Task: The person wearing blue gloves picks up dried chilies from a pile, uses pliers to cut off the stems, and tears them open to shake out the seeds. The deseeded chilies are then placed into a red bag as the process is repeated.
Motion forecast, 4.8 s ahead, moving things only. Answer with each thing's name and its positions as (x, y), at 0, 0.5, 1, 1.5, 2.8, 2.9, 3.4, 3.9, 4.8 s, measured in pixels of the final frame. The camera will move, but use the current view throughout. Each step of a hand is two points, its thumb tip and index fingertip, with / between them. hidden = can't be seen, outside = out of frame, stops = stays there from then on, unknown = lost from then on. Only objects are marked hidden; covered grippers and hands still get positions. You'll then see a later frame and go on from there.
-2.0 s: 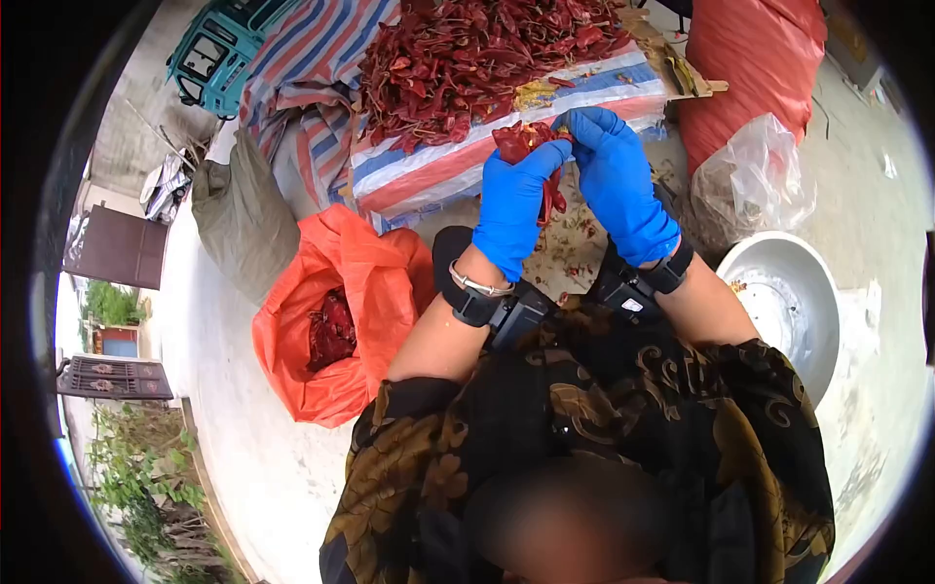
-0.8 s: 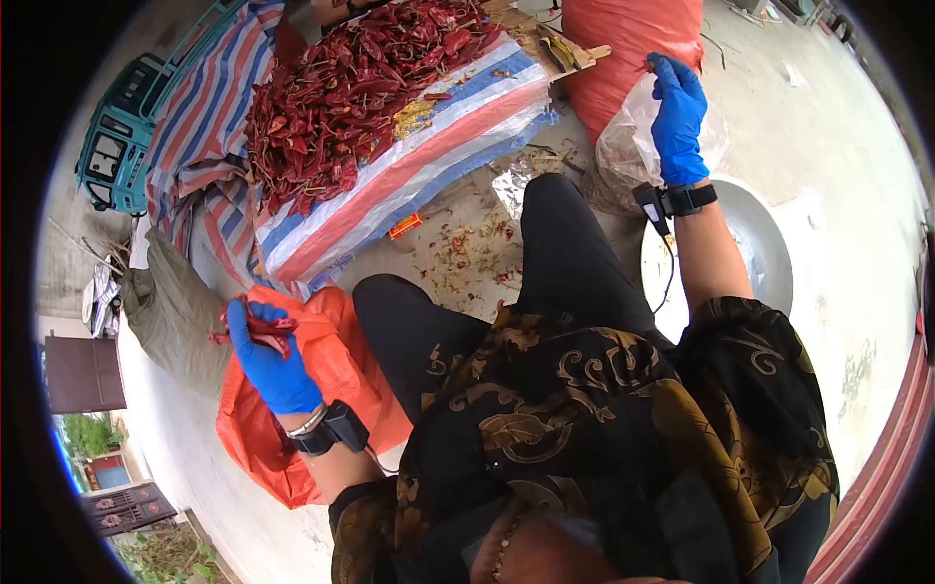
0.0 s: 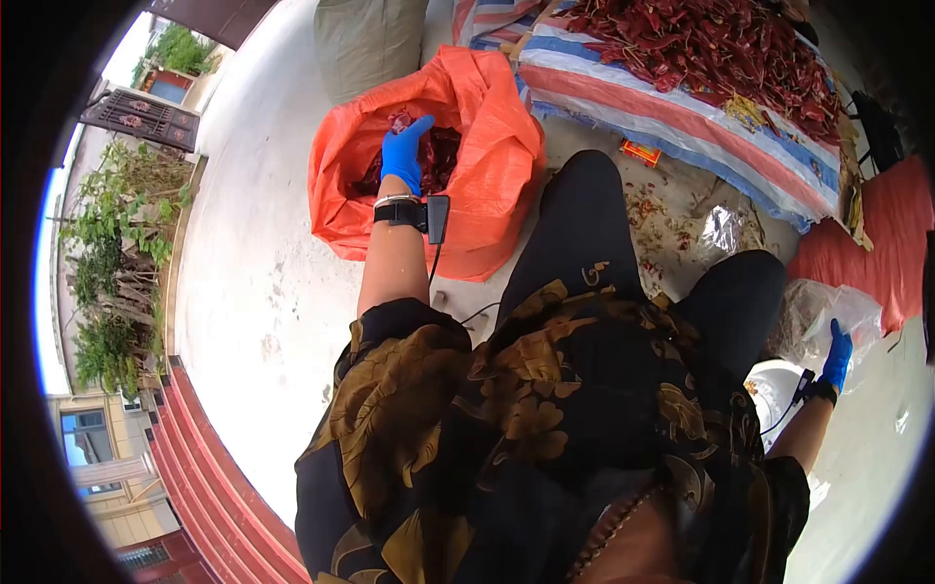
yellow and black pliers: (855, 204) (855, 204) (855, 204) (855, 204) (855, 204) (855, 204) (855, 204) (853, 202) (779, 95)
bunch of dried red chilies: hidden hidden hidden hidden (717, 82) (715, 82) (693, 75) (703, 76) (700, 70)
left hand: (427, 119)/(420, 119) (402, 93)/(401, 98) (555, 57)/(547, 40) (716, 88)/(707, 71) (710, 82)/(711, 78) (707, 83)/(706, 79) (687, 61)/(689, 65) (694, 60)/(702, 70) (691, 57)/(699, 69)
right hand: (835, 320)/(836, 319) (858, 299)/(858, 293) (851, 300)/(863, 314) (844, 234)/(857, 224) (727, 90)/(731, 85) (730, 91)/(733, 85) (809, 138)/(820, 139) (840, 201)/(849, 218) (793, 112)/(778, 101)

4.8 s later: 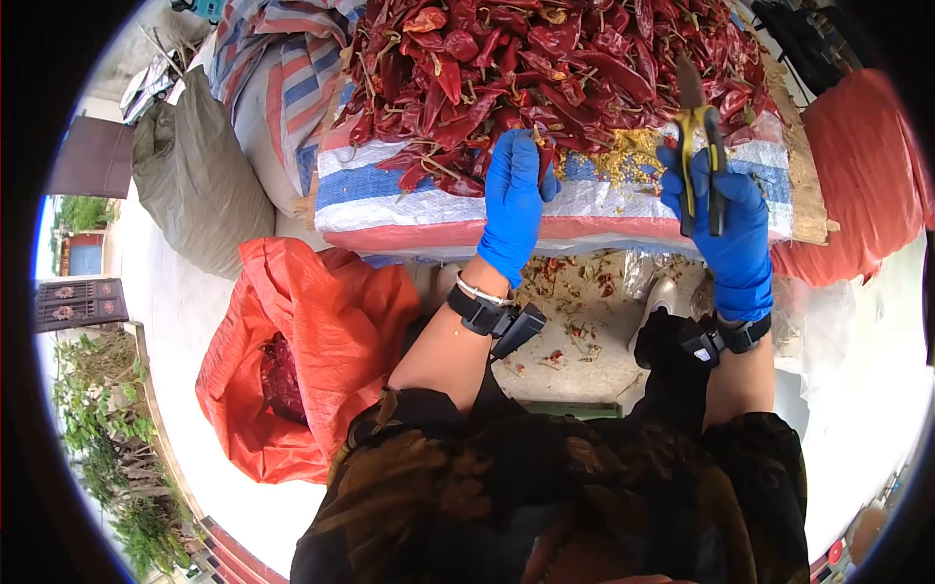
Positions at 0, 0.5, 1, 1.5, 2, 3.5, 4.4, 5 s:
yellow and black pliers: (697, 134) (623, 181) (603, 197) (597, 202) (601, 209) (690, 194) (797, 180) (794, 197)
bunch of dried red chilies: (544, 155) (510, 160) (516, 170) (515, 174) (519, 176) (495, 178) (530, 169) (525, 172)
left hand: (520, 141)/(542, 149) (485, 136)/(513, 152) (491, 142)/(516, 157) (503, 146)/(518, 160) (505, 144)/(504, 180) (462, 136)/(497, 172) (535, 161)/(539, 160) (566, 167)/(545, 152)
right hand: (730, 182)/(698, 165) (625, 226)/(600, 213) (621, 238)/(614, 206) (606, 246)/(611, 212) (611, 250)/(619, 215) (698, 234)/(706, 218) (785, 183)/(800, 189) (731, 145)/(743, 137)

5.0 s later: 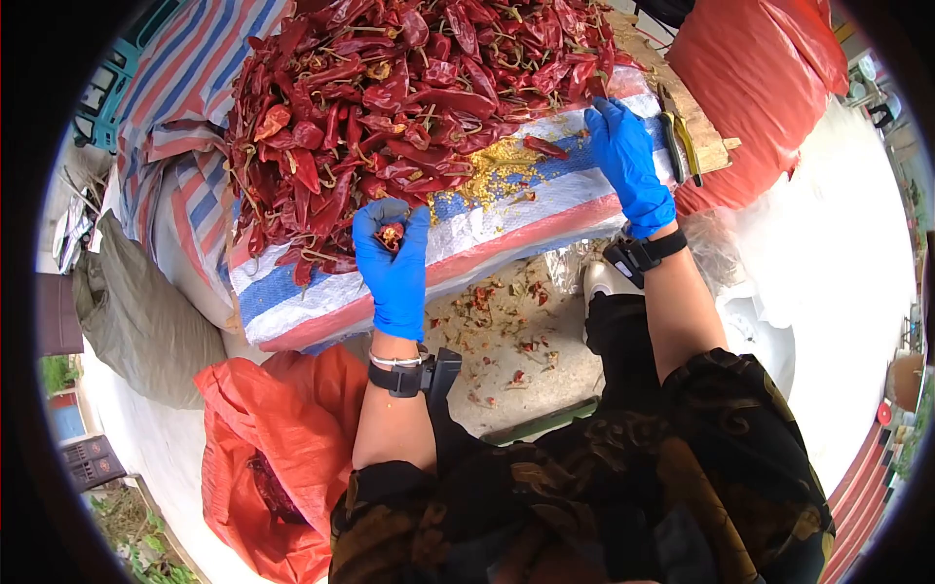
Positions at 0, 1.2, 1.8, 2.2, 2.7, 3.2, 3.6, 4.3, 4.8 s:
bunch of dried red chilies: (389, 235) (456, 233) (474, 249) (475, 255) (472, 251) (432, 241) (406, 237) (410, 230) (454, 241)
small dried red chili: (545, 147) (545, 147) (545, 147) (545, 147) (545, 147) (545, 147) (541, 144) (438, 205) (472, 226)
left hand: (424, 215)/(399, 209) (477, 240)/(477, 218) (496, 251)/(501, 247) (500, 258)/(489, 245) (482, 255)/(501, 259) (459, 240)/(464, 229) (440, 233)/(435, 224) (450, 225)/(430, 203) (482, 240)/(462, 216)
right hand: (586, 118)/(598, 104) (479, 227)/(464, 197) (489, 213)/(474, 213) (493, 215)/(475, 211) (499, 201)/(483, 207) (641, 104)/(643, 95) (554, 148)/(552, 137) (468, 226)/(460, 208) (486, 204)/(477, 208)

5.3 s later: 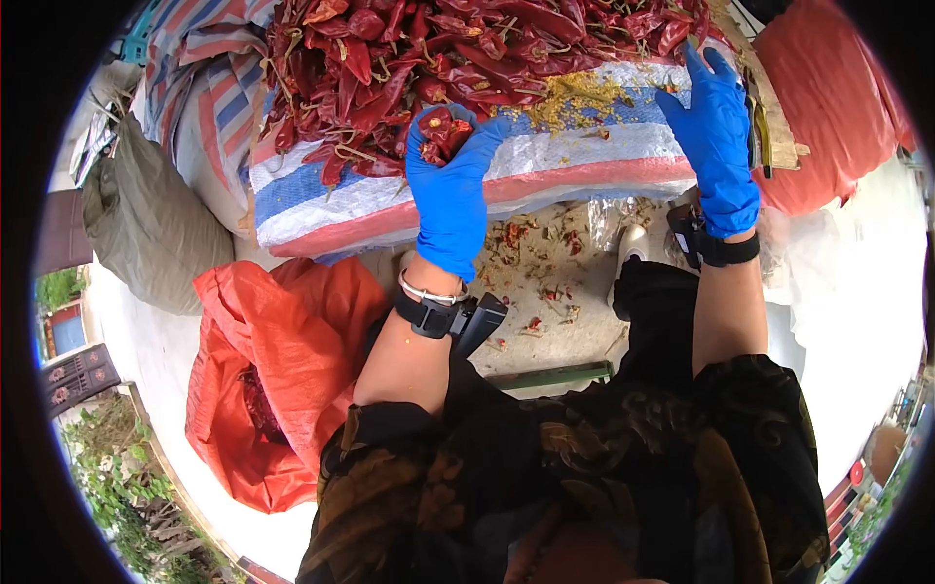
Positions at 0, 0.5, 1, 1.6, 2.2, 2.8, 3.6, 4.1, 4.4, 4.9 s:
bunch of dried red chilies: (441, 136) (422, 150) (458, 158) (466, 136) (490, 154) (483, 159) (421, 136) (415, 135) (433, 140) (454, 139)
dried red chili: hidden (496, 78) (485, 101) (520, 133) (535, 149) (535, 150) (455, 121) (447, 118) (465, 125) (491, 132)
left hand: (498, 127)/(478, 114) (466, 131)/(440, 124) (477, 129)/(454, 123) (501, 138)/(492, 120) (535, 166)/(534, 144) (529, 163)/(524, 139) (482, 131)/(466, 122) (468, 134)/(442, 105) (477, 132)/(437, 95) (509, 144)/(472, 112)
right hand: (679, 82)/(690, 52) (542, 100)/(550, 82) (560, 108)/(550, 93) (551, 118)/(533, 78) (551, 133)/(536, 118) (565, 118)/(540, 111) (716, 87)/(736, 58) (554, 105)/(529, 77) (556, 90)/(536, 68) (535, 121)/(520, 90)

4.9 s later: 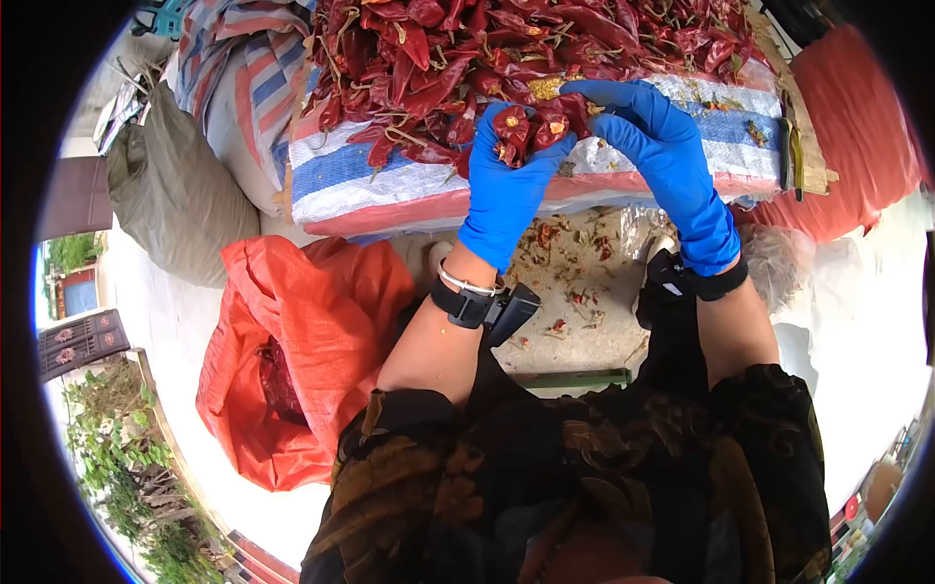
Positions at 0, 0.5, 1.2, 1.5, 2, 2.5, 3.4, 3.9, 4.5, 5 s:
yellow and black pliers: (790, 143) (790, 143) (793, 133) (803, 115) (688, 102) (587, 162) (593, 177) (590, 177) (592, 182) (601, 197)
bunch of dried red chilies: (514, 133) (531, 143) (493, 112) (478, 111) (465, 120) (438, 116) (451, 116) stops
dried red chili: (574, 112) (599, 146) (542, 127) (524, 120) (505, 133) (476, 138) (494, 142) (484, 152) (486, 152) (483, 168)
left hand: (567, 144)/(534, 108) (581, 163)/(564, 126) (522, 120)/(505, 98) (500, 110)/(495, 95) (481, 114)/(490, 105) (450, 110)/(462, 98) (499, 111)/(486, 95) (488, 123)/(493, 106) (485, 120)/(490, 99) (505, 146)/(489, 109)
right hand: (598, 125)/(585, 93) (620, 142)/(600, 134) (798, 150)/(800, 147) (810, 125)/(820, 113) (728, 136)/(691, 148) (615, 216)/(582, 178) (584, 210)/(602, 210) (594, 209)/(606, 180) (591, 212)/(615, 194) (599, 229)/(619, 231)

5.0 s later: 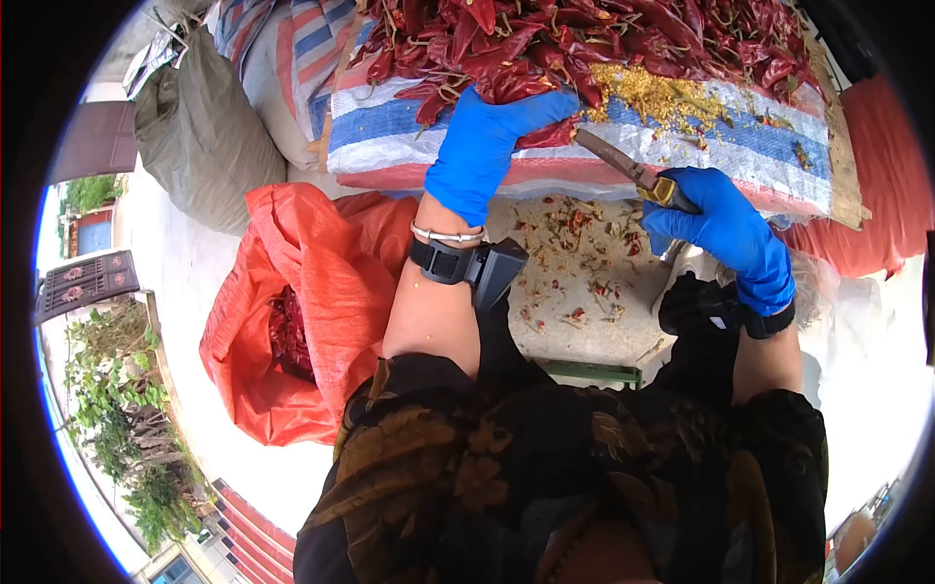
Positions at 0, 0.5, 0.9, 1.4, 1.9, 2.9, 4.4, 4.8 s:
yellow and black pliers: (656, 187) (655, 204) (652, 205) (684, 210) (694, 215) (738, 179) (818, 136) (838, 156)
bunch of dried red chilies: (514, 86) (511, 85) (508, 85) (541, 99) (551, 109) (523, 88) (503, 93) (531, 86)
dried red chili: (549, 134) (549, 135) (547, 131) (576, 152) (587, 163) (564, 128) (539, 123) (558, 115)
left hand: (570, 119)/(556, 80) (560, 112)/(552, 82) (564, 116)/(558, 87) (598, 133)/(580, 92) (611, 146)/(595, 102) (565, 107)/(549, 64) (552, 121)/(550, 89) (549, 81)/(557, 94)
right hand: (649, 219)/(667, 225) (664, 228)/(660, 234) (668, 225)/(663, 236) (697, 239)/(687, 239) (710, 249)/(704, 230) (752, 196)/(736, 212) (804, 148)/(794, 141) (825, 165)/(835, 172)

